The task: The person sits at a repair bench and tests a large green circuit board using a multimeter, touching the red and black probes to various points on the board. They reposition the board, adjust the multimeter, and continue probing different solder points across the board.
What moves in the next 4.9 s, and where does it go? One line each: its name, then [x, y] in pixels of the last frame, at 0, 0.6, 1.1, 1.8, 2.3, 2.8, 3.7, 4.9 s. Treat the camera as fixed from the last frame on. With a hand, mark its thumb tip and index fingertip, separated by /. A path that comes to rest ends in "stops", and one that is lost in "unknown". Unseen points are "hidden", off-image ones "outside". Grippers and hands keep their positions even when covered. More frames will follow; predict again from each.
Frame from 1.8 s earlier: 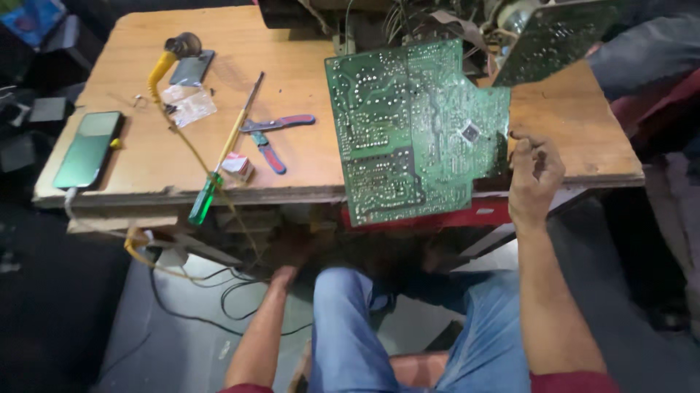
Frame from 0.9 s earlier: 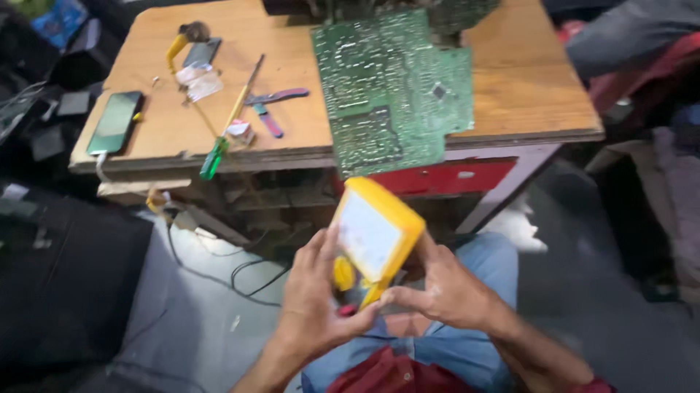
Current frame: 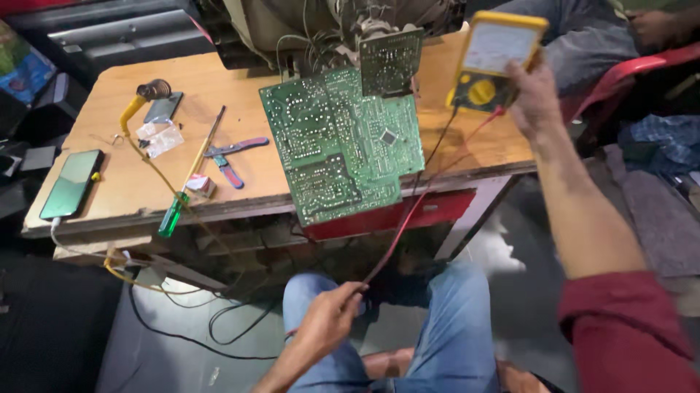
yellow analog multimeter: [494, 63] [441, 59] [440, 61] stops
red test probe with lead: [410, 218] [469, 222] [465, 212] [449, 248] [451, 220] [438, 166] [431, 163] [421, 223]
black test probe with lead: [416, 186] [456, 192] [465, 198] [448, 223] [503, 177] [488, 147] [487, 132] outside
left hand: [359, 300]/[364, 287] [447, 266]/[456, 239] [443, 248]/[453, 227] [430, 243]/[432, 233] [447, 235]/[442, 238] [443, 190]/[447, 198] [429, 184]/[433, 185] [412, 268]/[419, 256]
right hand: [508, 58]/[519, 33] [446, 52]/[447, 23] [458, 64]/[455, 56] [459, 233]/[455, 226] [540, 115]/[525, 131] [513, 95]/[496, 116] [471, 124]/[447, 135] outside

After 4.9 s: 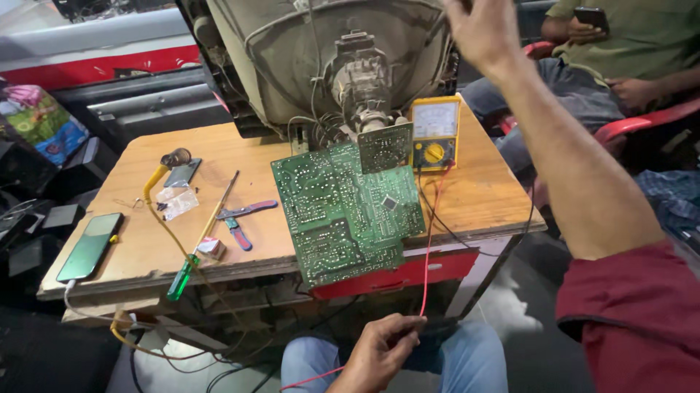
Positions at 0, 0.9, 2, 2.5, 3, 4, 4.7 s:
red test probe with lead: [424, 289] [430, 295] [440, 277] [450, 358] [541, 332] [556, 166] [469, 131]
black test probe with lead: [454, 16] [415, 55] [440, 167] stops
left hand: [416, 338]/[423, 324] [422, 336]/[431, 322] [424, 306]/[436, 289] [440, 258]/[449, 238] [414, 266]/[423, 246] [246, 231]/[252, 223] [256, 200]/[273, 199]
right hand: [445, 6]/[451, 7] [404, 68]/[404, 60] [436, 188]/[428, 172] outside [650, 354]/[660, 359] [611, 184]/[569, 174] [440, 157]/[445, 149]

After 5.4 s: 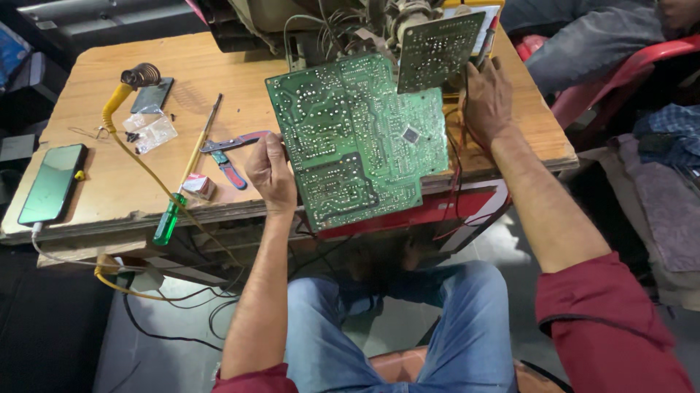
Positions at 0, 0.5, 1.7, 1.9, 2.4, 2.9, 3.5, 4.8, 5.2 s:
yellow analog multimeter: [481, 38] [461, 81] stops
red test probe with lead: [487, 42] hidden [331, 168] [328, 166] [325, 166] [325, 167] [324, 167] [324, 168] [370, 145]
left hand: [270, 138]/[288, 141] [277, 136]/[287, 150] [288, 135]/[291, 132] stops
right hand: [468, 84]/[462, 66] [486, 79]/[489, 63] [327, 176]/[324, 160] [324, 176]/[320, 158] [321, 174]/[317, 158] [321, 179]/[318, 159] [319, 180]/[317, 160] [323, 178]/[318, 161] [367, 151]/[366, 136]

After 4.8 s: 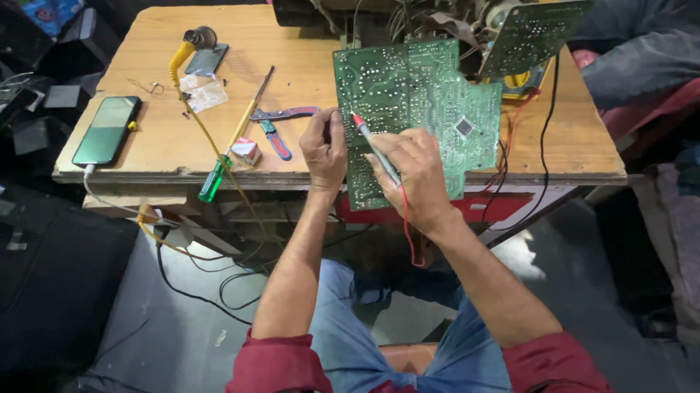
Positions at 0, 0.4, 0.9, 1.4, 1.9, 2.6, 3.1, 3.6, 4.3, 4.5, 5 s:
red test probe with lead: [375, 148] [425, 131] [436, 130] [433, 124] [435, 122] [433, 122] [436, 120] [443, 118] [437, 119] stops
black power plug with cord: [160, 231] [160, 231] [160, 231] [160, 231] [160, 231] [160, 231] [160, 231] [158, 238] [156, 246] [161, 237] [157, 243]
left hand: [335, 114]/[340, 114] [336, 114]/[339, 118] [335, 116]/[338, 119] [333, 116]/[336, 120] [335, 116]/[338, 119] [332, 116]/[337, 120] [324, 145]/[331, 134] [320, 225]/[307, 204] [158, 232]/[154, 227] [162, 238]/[161, 231] [162, 249]/[151, 229]
right hand: [372, 158]/[371, 140] [421, 137]/[424, 121] [430, 133]/[434, 118] [429, 127]/[432, 110] [430, 127]/[433, 111] [427, 130]/[431, 114] [432, 126]/[433, 113] [449, 129]/[444, 118] [437, 128]/[436, 118] [428, 128]/[431, 113] [426, 131]/[430, 114]

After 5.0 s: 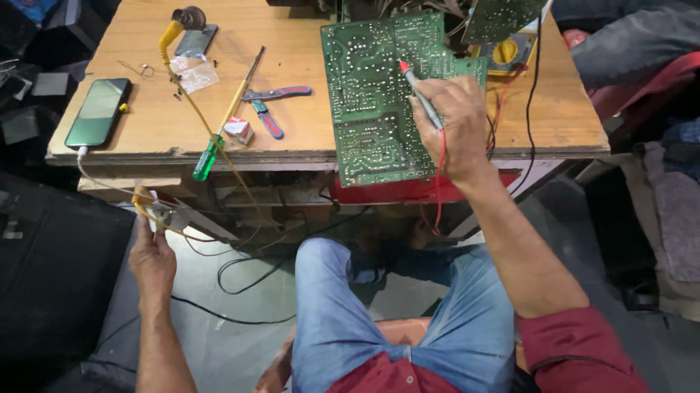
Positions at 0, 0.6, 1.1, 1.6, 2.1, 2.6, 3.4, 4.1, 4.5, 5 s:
red test probe with lead: [421, 95] [422, 94] [432, 88] [428, 63] [430, 89] [421, 93] stops
black power plug with cord: [153, 224] [162, 236] [165, 231] [156, 233] [154, 232] stops
left hand: [159, 231]/[147, 211] [172, 230]/[154, 216] [177, 216]/[161, 206] [166, 217]/[144, 207] [158, 212]/[150, 206] [163, 217]/[153, 212] stops
right hand: [414, 104]/[417, 87] [416, 100]/[417, 85] [436, 104]/[432, 92] [441, 91]/[437, 96] [434, 104]/[431, 92] [415, 103]/[416, 84] [416, 100]/[418, 85] [415, 102]/[416, 89] stops

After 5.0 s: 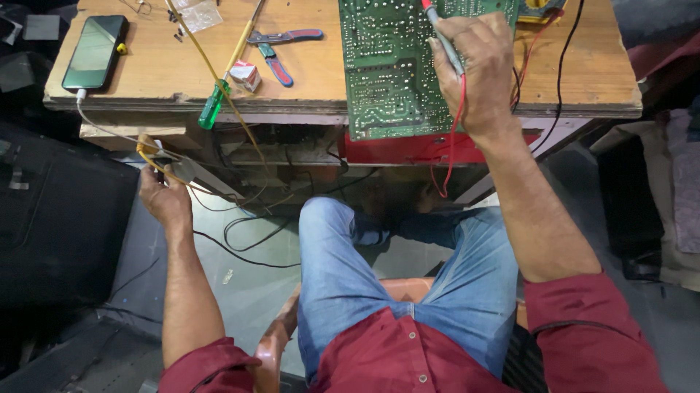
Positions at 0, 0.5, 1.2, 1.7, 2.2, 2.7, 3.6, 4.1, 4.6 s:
red test probe with lead: [444, 37] [444, 36] [443, 36] [444, 33] [447, 33] [429, 104] [393, 88] [389, 64] [386, 61]
black power plug with cord: [160, 175] [161, 173] [166, 174] [168, 172] [164, 177] [187, 200] [287, 143] [328, 91] [334, 98]
left hand: [169, 162]/[159, 161] [169, 164]/[146, 153] [170, 163]/[160, 153] [166, 167]/[166, 159] [171, 176]/[155, 156] [192, 201]/[174, 192] [304, 134]/[284, 124] [343, 85]/[335, 68] [349, 98]/[345, 79]
right hand: [437, 45]/[438, 30] [438, 44]/[439, 30] [433, 46]/[438, 24] [437, 44]/[440, 24] [440, 38]/[444, 18] [423, 107]/[424, 91] [387, 93]/[387, 76] [383, 71]/[384, 51] [379, 66]/[379, 47]

